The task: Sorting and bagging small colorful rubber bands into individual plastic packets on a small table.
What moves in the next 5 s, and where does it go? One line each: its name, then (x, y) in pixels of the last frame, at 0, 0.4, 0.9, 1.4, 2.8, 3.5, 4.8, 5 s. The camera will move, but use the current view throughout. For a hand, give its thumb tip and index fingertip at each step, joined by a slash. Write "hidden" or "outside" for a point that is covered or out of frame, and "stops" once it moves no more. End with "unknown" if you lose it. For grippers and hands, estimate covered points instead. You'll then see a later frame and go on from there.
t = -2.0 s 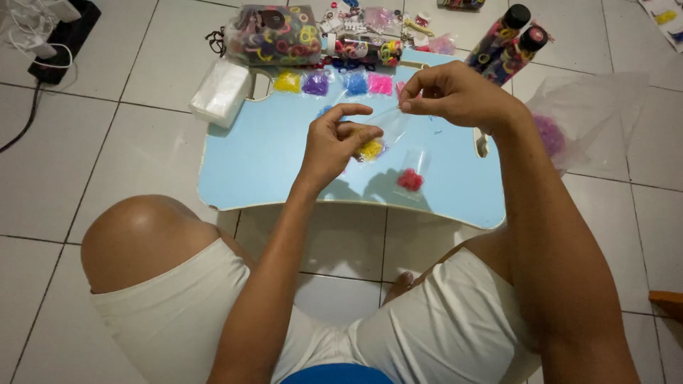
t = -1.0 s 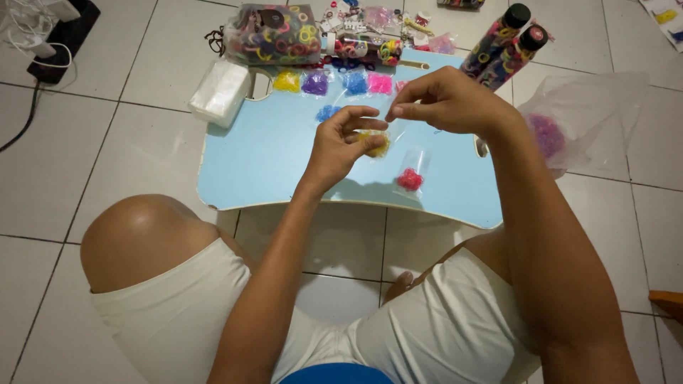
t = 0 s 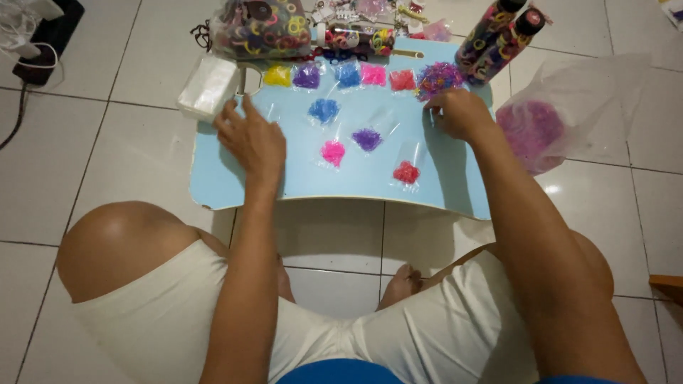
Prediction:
clear packet of yellow rubber bands: (273, 125) (260, 133) stops
clear packet of blue rubber bands: (323, 109) (323, 109) (323, 109) (324, 105) (393, 107) (381, 107) (412, 114) (405, 123)
left hand: (269, 127)/(246, 100) (355, 155)/(353, 128) (316, 116)/(301, 99) (319, 112)/(313, 101) (383, 118)/(378, 100) (381, 119)/(379, 100) (403, 133)/(398, 93) (407, 133)/(405, 96)
right hand: (439, 115)/(427, 108) (435, 120)/(429, 115) (435, 118)/(438, 119) (419, 103)/(418, 105) (439, 96)/(432, 92) (416, 72)/(414, 75) (431, 110)/(436, 111) (425, 119)/(428, 119)

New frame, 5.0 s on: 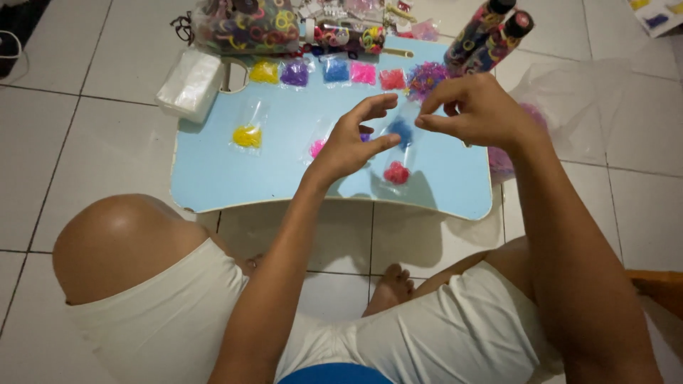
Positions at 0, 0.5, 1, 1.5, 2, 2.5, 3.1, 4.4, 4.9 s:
clear packet of blue rubber bands: (401, 130) (310, 119) (304, 132) (291, 132) stops
left hand: (400, 137)/(398, 99) (323, 121)/(319, 101) (295, 124)/(282, 102) (334, 123)/(328, 101) (366, 158)/(373, 138) (364, 159)/(371, 139) (393, 182)/(395, 172) (355, 153)/(348, 131) (354, 146)/(347, 121)
right hand: (417, 124)/(420, 123) (448, 110)/(440, 98) (437, 117)/(429, 98) (437, 130)/(432, 119) (425, 132)/(428, 127) (429, 139)/(425, 131) (419, 135)/(419, 132) (434, 124)/(433, 121) (438, 132)/(434, 128)

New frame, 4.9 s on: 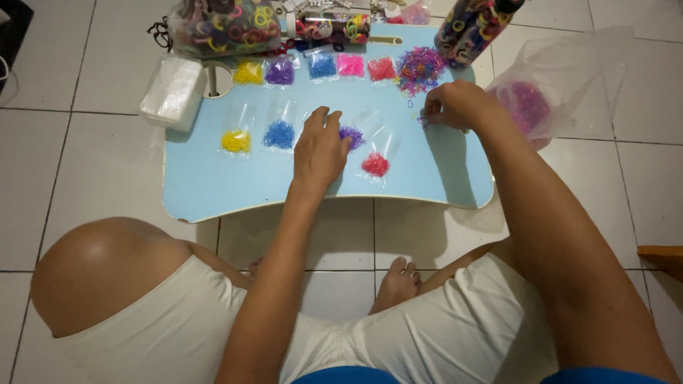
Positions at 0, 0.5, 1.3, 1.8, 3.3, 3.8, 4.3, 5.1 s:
clear packet of purple rubber bands: (352, 137) (352, 137) (352, 137) hidden hidden hidden (338, 124) (340, 132)
clear packet of red rubber bands: (376, 163) (376, 163) (376, 163) (376, 163) (376, 163) (376, 163) (376, 163) (377, 137)
left hand: (347, 140)/(337, 115) (351, 142)/(339, 121) (353, 141)/(349, 113) (377, 154)/(383, 134) (379, 160)/(382, 144) (380, 161)/(382, 144) (377, 161)/(363, 139) (386, 143)/(373, 118)
right hand: (434, 118)/(429, 115) (443, 99)/(435, 96) (435, 117)/(426, 114) (425, 121)/(428, 117) (439, 119)/(428, 112) (442, 130)/(430, 122) (429, 134)/(420, 125) (419, 134)/(419, 128)

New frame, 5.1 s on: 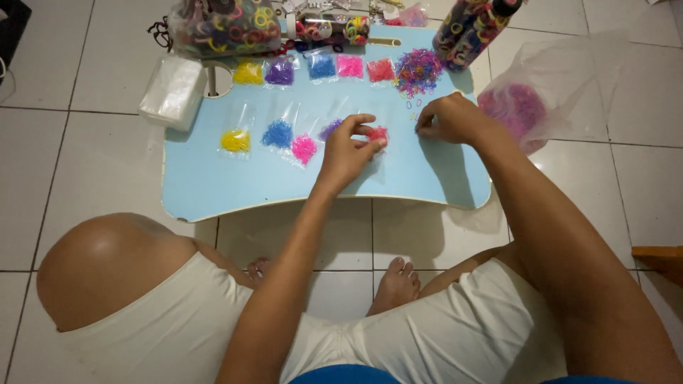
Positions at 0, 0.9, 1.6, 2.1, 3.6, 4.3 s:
clear packet of purple rubber bands: (331, 130) (331, 130) (331, 130) (341, 129) (350, 124) (354, 124)
clear packet of red rubber bands: (377, 137) (376, 151) stops
left hand: (384, 143)/(372, 119) (327, 122)/(313, 101) (352, 144)/(333, 105) (347, 138)/(332, 116) (360, 128)/(346, 102) (363, 131)/(351, 102)
right hand: (418, 134)/(417, 128) (422, 110)/(425, 109) (386, 107)/(385, 104) (389, 106)/(387, 103) (377, 91)/(380, 90) (381, 76)/(377, 78)

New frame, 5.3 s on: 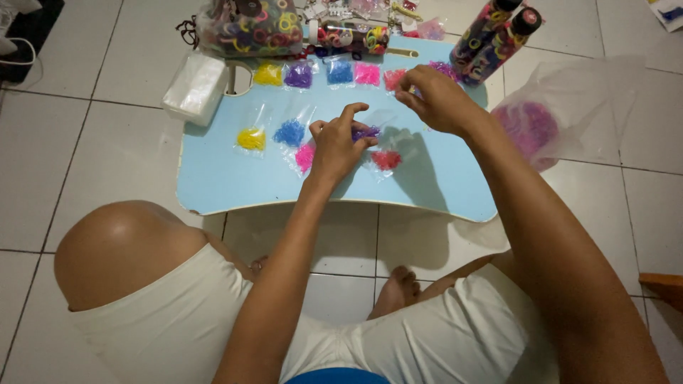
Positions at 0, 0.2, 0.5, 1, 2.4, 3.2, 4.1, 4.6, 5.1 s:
clear packet of purple rubber bands: (366, 132) (367, 132) (371, 134) (406, 121) (331, 145) hidden (351, 169) stops
clear packet of red rubber bands: (386, 159) (386, 159) (386, 159) (386, 159) (386, 159) (386, 159) (404, 164) (415, 163) (417, 161)
left hand: (377, 142)/(367, 108) (376, 142)/(367, 109) (381, 144)/(371, 110) (397, 153)/(384, 102) (352, 134)/(345, 106) (369, 146)/(366, 112) (406, 175)/(404, 145) (423, 175)/(421, 139) (424, 177)/(424, 131)
right hand: (399, 98)/(403, 95) (394, 113)/(395, 110) (390, 115)/(391, 117) (430, 102)/(428, 108) (434, 120)/(435, 115) (457, 133)/(467, 111) (460, 144)/(453, 134) (450, 146)/(444, 138) (433, 149)/(436, 149)

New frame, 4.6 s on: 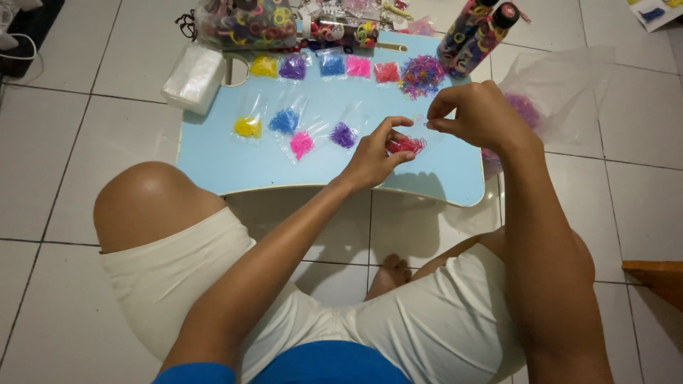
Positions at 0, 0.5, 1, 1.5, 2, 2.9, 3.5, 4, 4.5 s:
clear packet of yellow rubber bands: (249, 125) (249, 125) (249, 125) (249, 125) (249, 125) (299, 117) (344, 109) (362, 119) (363, 122)
clear packet of blue rubber bands: (285, 121) (285, 121) (285, 121) (285, 121) (285, 121) (285, 121) (347, 132) hidden hidden
clear packet of red rubber bands: (404, 145) (405, 141) (405, 140) (381, 147) stops
left hand: (413, 158)/(410, 124) (413, 159)/(413, 115) (414, 161)/(420, 114) (388, 155)/(388, 139) (387, 159)/(374, 139) (241, 118)/(234, 104) (350, 97)/(339, 66) (367, 106)/(363, 80) (367, 108)/(367, 83)
right hand: (436, 127)/(431, 120) (421, 129)/(423, 130) (425, 117)/(428, 123) (428, 121)/(421, 114) (420, 119)/(419, 114) (398, 94)/(394, 89) (382, 73)/(382, 71) (389, 86)/(387, 82) (396, 85)/(391, 86)

